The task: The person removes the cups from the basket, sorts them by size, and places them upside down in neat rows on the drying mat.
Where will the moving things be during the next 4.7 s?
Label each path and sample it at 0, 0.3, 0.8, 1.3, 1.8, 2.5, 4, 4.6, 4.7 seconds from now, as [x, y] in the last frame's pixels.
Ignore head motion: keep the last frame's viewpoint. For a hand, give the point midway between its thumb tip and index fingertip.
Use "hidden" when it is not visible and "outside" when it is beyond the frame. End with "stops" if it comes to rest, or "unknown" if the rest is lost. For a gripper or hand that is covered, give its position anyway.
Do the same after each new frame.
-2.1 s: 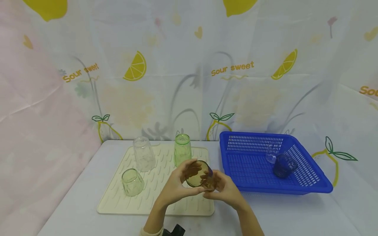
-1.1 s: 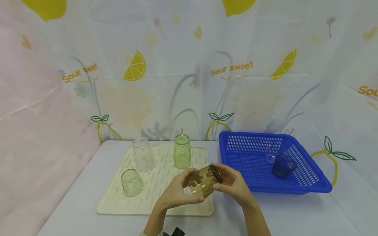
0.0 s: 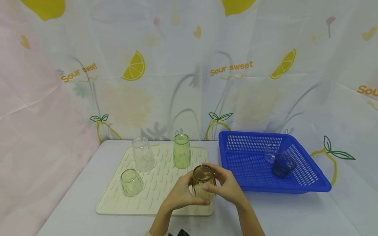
amber glass cup: [203, 182] [202, 183] [199, 183] [193, 177] [180, 177] [169, 178] [163, 179] stops
left hand: [205, 188] [203, 189] [191, 189] [148, 196] [109, 205] [108, 208] stops
right hand: [199, 176] [197, 178] [194, 178] [188, 173] [174, 173] [163, 174] [157, 179] stops

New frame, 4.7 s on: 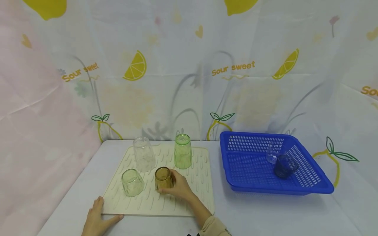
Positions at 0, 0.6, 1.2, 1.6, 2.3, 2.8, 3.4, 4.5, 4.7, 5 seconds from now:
right hand: [158, 180] [162, 180] [176, 177] [191, 174] [245, 161] [267, 163] [284, 161] stops

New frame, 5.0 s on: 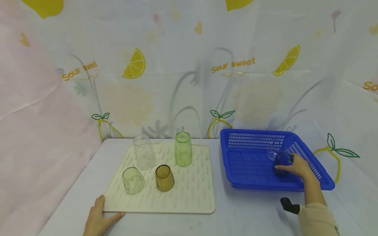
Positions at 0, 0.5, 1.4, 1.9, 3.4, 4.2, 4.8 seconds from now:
smoky grey glass cup: [283, 163] [283, 157] [265, 159] [243, 162] [206, 169] [209, 174] [206, 178]
left hand: [108, 206] [102, 197] [143, 175] [178, 169] [201, 165] [201, 178] [204, 184]
right hand: [283, 160] [283, 154] [264, 155] [241, 159] [198, 176] [214, 172] [203, 175]

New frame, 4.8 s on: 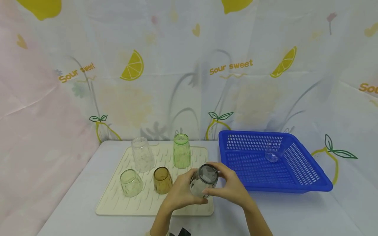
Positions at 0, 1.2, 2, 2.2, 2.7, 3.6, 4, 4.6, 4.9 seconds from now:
smoky grey glass cup: [204, 180] [192, 173] [187, 177] [185, 179] [180, 181] stops
left hand: [202, 186] [140, 194] [104, 204] [106, 204] [108, 206] [106, 208] stops
right hand: [202, 177] [188, 170] [181, 173] [179, 175] [174, 179] [178, 180] [186, 177] [212, 169] [230, 166]

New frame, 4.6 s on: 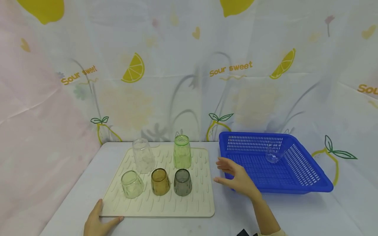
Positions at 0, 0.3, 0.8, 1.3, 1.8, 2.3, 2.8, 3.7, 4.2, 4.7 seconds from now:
short clear glass cup: [273, 153] [273, 153] [273, 153] [273, 153] [273, 153] [273, 153] [274, 153] [270, 153] [266, 153] [260, 157]
right hand: [213, 169] [231, 167] [253, 163] [268, 157] [274, 149] [276, 146] [276, 151] [272, 151] [266, 150] [261, 152]

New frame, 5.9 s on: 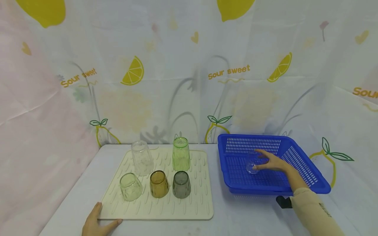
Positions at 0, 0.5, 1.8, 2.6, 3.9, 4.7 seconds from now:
short clear glass cup: [255, 163] [259, 161] [257, 159] [242, 164] [205, 171] [203, 170]
left hand: [105, 213] [105, 214] [117, 181] [165, 172] [200, 167] [200, 168]
right hand: [252, 160] [257, 158] [256, 155] [239, 161] [201, 165] [199, 182]

